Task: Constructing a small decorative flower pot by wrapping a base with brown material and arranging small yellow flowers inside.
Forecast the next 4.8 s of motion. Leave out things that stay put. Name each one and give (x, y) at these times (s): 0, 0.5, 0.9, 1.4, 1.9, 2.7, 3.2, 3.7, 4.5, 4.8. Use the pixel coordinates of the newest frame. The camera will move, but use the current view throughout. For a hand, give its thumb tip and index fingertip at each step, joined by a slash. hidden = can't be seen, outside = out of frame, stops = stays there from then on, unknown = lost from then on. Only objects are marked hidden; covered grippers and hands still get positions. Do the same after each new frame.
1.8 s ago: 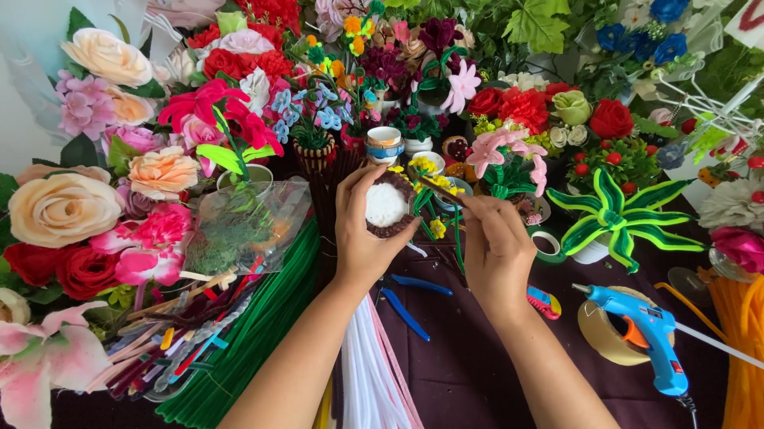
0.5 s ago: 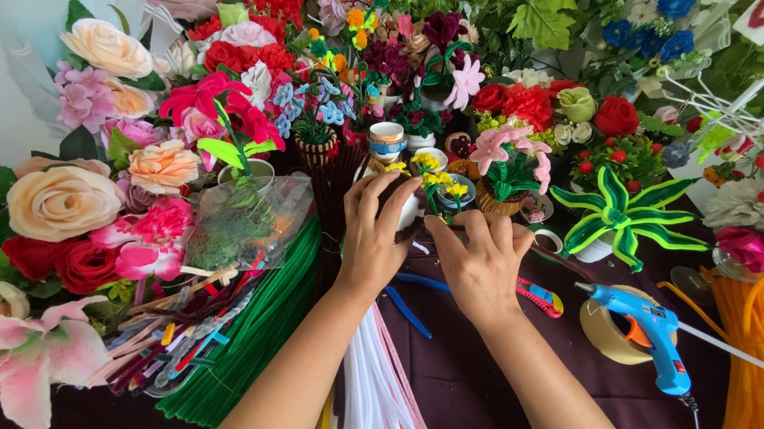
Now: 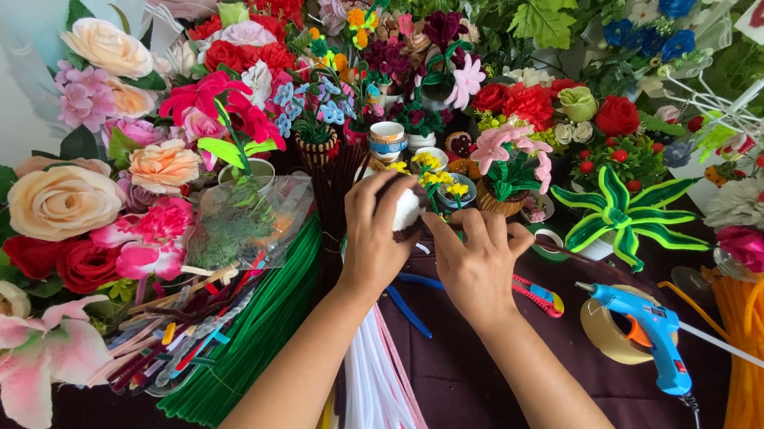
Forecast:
small white pot wrapped in brown pipe cleaners: (403, 209) (398, 202) (406, 206) (408, 210) (405, 215) (373, 200) stops
blue-handled cutting pliers: (406, 294) (406, 294) (406, 294) (406, 294) (406, 294) (404, 293) (427, 235) (420, 233) stops
brown pipe cleaner: (523, 241) (510, 268) (510, 271) (509, 269) (509, 266) (461, 197) (450, 169) (453, 184) (463, 184) (468, 186)
left hand: (420, 218)/(417, 178) (431, 222)/(399, 168) (414, 211)/(397, 172) (402, 200)/(403, 180) (419, 217)/(411, 193) (379, 185)/(373, 176) (377, 185)/(362, 169) (388, 190)/(370, 169) (392, 193)/(371, 170) (393, 194)/(374, 170)
right hand: (446, 222)/(434, 223) (441, 223)/(429, 208) (434, 222)/(429, 209) (429, 225)/(424, 215) (430, 226)/(421, 218) (405, 327)/(418, 273) (427, 242)/(413, 230) (419, 241)/(405, 228) (420, 230)/(404, 245) (420, 233)/(403, 249)

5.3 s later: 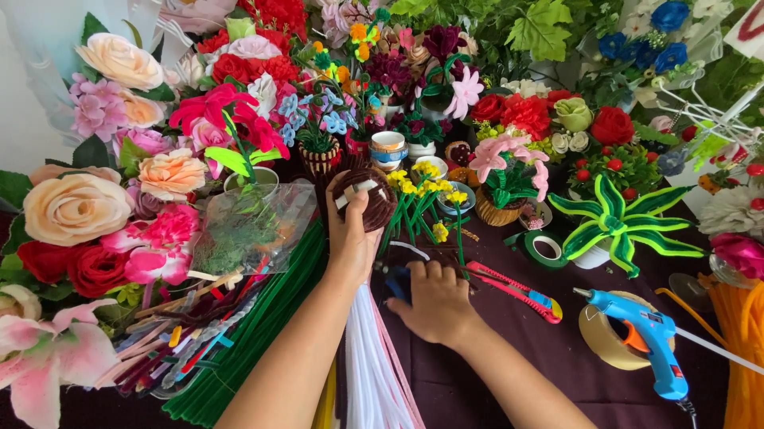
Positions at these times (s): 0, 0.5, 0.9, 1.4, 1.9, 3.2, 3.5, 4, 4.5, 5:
small white pot wrapped in brown pipe cleaners: (364, 199) (399, 209) (410, 216) (404, 212) (412, 216) (397, 205) stops
brown pipe cleaner: (460, 269) hidden hidden hidden hidden (455, 197) (482, 228) (516, 255) (508, 255) (500, 271)
left hand: (364, 190)/(348, 173) (418, 222)/(396, 183) (427, 231)/(411, 189) (426, 227)/(401, 186) (431, 234)/(411, 192) (422, 215)/(388, 178) (422, 227)/(391, 176) (411, 232)/(416, 179) (403, 233)/(422, 181) (416, 228)/(399, 177)
right hand: (389, 302)/(412, 271) (442, 220)/(431, 216) (435, 227)/(429, 229) (427, 226)/(428, 221) (432, 227)/(432, 226) (471, 212)/(462, 207) (458, 218)/(443, 213) (430, 229)/(432, 231) (428, 232)/(428, 236) (435, 231)/(419, 224)

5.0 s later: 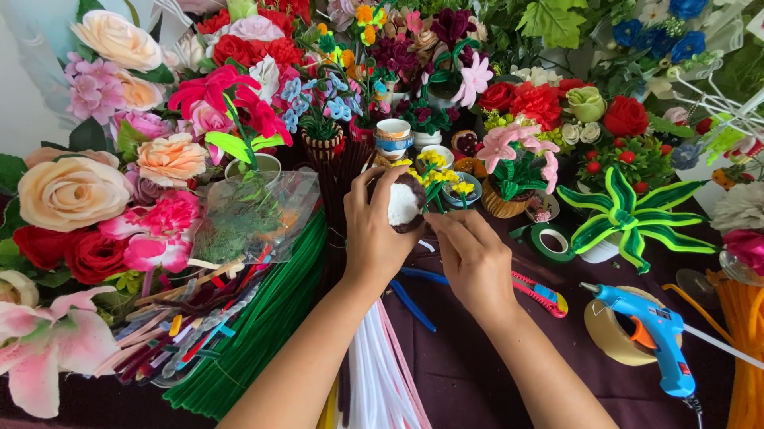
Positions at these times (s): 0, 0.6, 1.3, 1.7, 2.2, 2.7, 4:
small white pot wrapped in brown pipe cleaners: (402, 203) (410, 203) (411, 211) (394, 204) (385, 196) (379, 194) (390, 195)
blue-handled cutting pliers: (409, 288) (409, 288) (409, 288) (409, 288) (403, 284) (429, 235) (427, 239)
brown pipe cleaner: (507, 267) (483, 243) (478, 239) (467, 208) (445, 182) (443, 175) (484, 191)
left hand: (421, 220)/(405, 167) (441, 227)/(411, 174) (405, 194)/(409, 192) (410, 196)/(397, 185) (392, 179)/(379, 168) (389, 181)/(373, 167) (407, 191)/(384, 168)
right hand: (442, 224)/(425, 217) (445, 216)/(433, 208) (445, 218)/(436, 212) (445, 216)/(442, 207) (398, 299)/(417, 265) (431, 234)/(418, 228) (437, 221)/(415, 250)

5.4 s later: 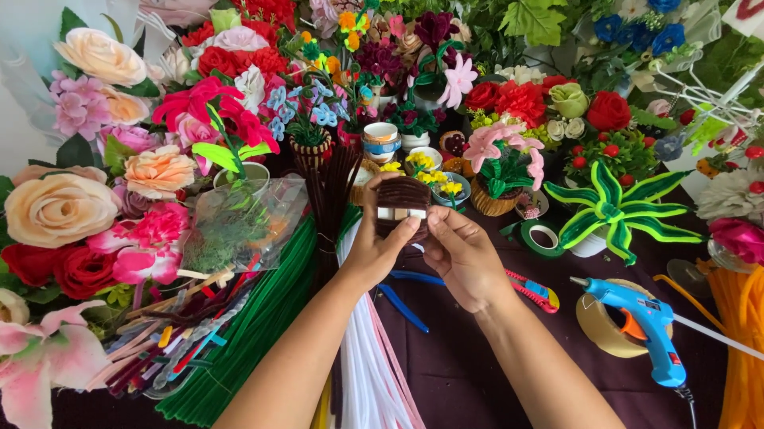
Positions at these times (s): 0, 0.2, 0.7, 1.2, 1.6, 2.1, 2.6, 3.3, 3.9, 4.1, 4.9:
small white pot wrapped in brown pipe cleaners: (402, 207) (402, 206) (403, 207) (409, 207) (401, 206) (392, 202) (386, 201) (392, 204) stops
brown pipe cleaner: hidden hidden hidden hidden hidden hidden (444, 212) (458, 235) (460, 240) (461, 240) (459, 233)
left hand: (415, 220)/(399, 176) (420, 221)/(397, 178) (427, 222)/(393, 178) (429, 226)/(405, 181) (413, 211)/(396, 177) (394, 194)/(384, 170) (408, 216)/(381, 171) (406, 223)/(404, 180) (406, 229)/(412, 184) (409, 231)/(413, 185) (423, 224)/(386, 174)
right hand: (430, 216)/(423, 220) (431, 213)/(430, 212) (420, 219)/(423, 206) (424, 221)/(426, 218) (456, 209)/(454, 200) (465, 230)/(461, 225) (443, 215)/(430, 209) (427, 220)/(424, 222) (423, 223)/(421, 226) (422, 224)/(421, 227) (428, 221)/(421, 215)

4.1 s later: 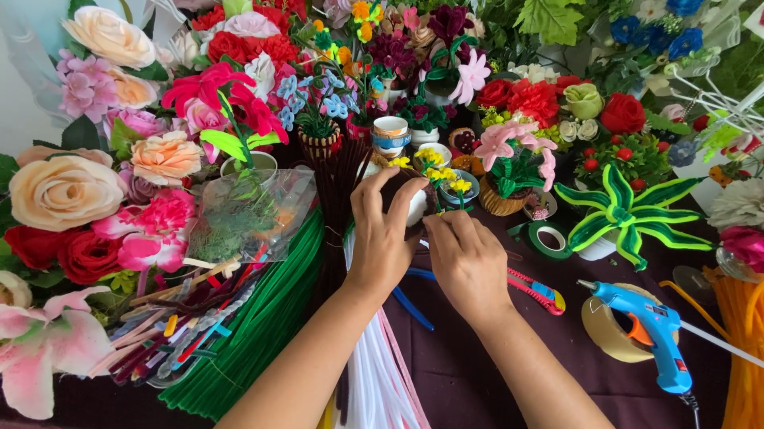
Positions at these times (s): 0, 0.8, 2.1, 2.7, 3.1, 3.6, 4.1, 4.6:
brown pipe cleaner: (472, 238) (470, 231) (461, 208) (458, 216) stops
left hand: (417, 227)/(425, 180) (434, 221)/(397, 168) (418, 201)/(405, 187) (426, 208)/(402, 187) (425, 206)/(401, 187) (424, 207)/(400, 187) (420, 203)/(402, 190) (403, 204)/(403, 196)

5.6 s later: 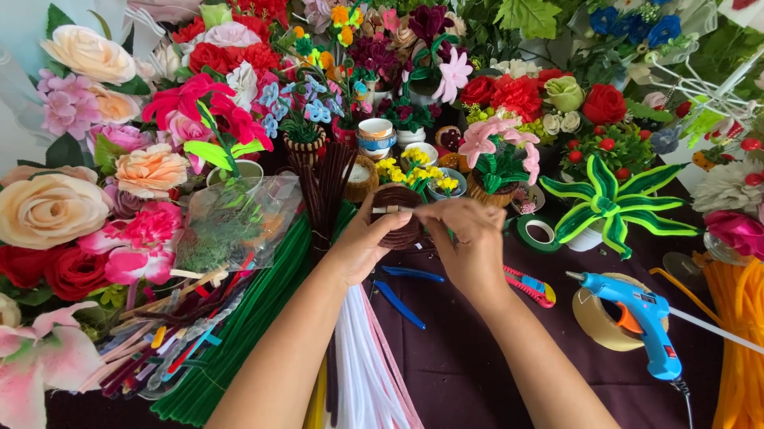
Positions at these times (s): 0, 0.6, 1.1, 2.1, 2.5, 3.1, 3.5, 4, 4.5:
small white pot wrapped in brown pipe cleaners: (396, 216) (364, 197) (356, 196) (365, 198) (349, 191) (385, 198) (392, 201) (392, 200) (398, 204)
blue-handled cutting pliers: (398, 286) (393, 280) (410, 232) (408, 231) (389, 274) (393, 285) stops
brown pipe cleaner: (438, 207) (411, 170) (401, 171) (417, 179) hidden hidden hidden hidden hidden
left hand: (411, 218)/(400, 192) (375, 186)/(359, 169) (371, 191)/(348, 169) (385, 197)/(360, 167) (361, 187)/(338, 163) (404, 219)/(383, 171) (411, 221)/(391, 172) (418, 219)/(391, 173) (426, 226)/(399, 179)
right hand: (425, 212)/(418, 209) (393, 303)/(409, 266) (409, 231)/(398, 231) (401, 228)/(405, 259) (380, 291)/(406, 263) (423, 214)/(417, 205) (418, 215)/(419, 213) (406, 214)/(407, 209) (419, 215)/(418, 216)

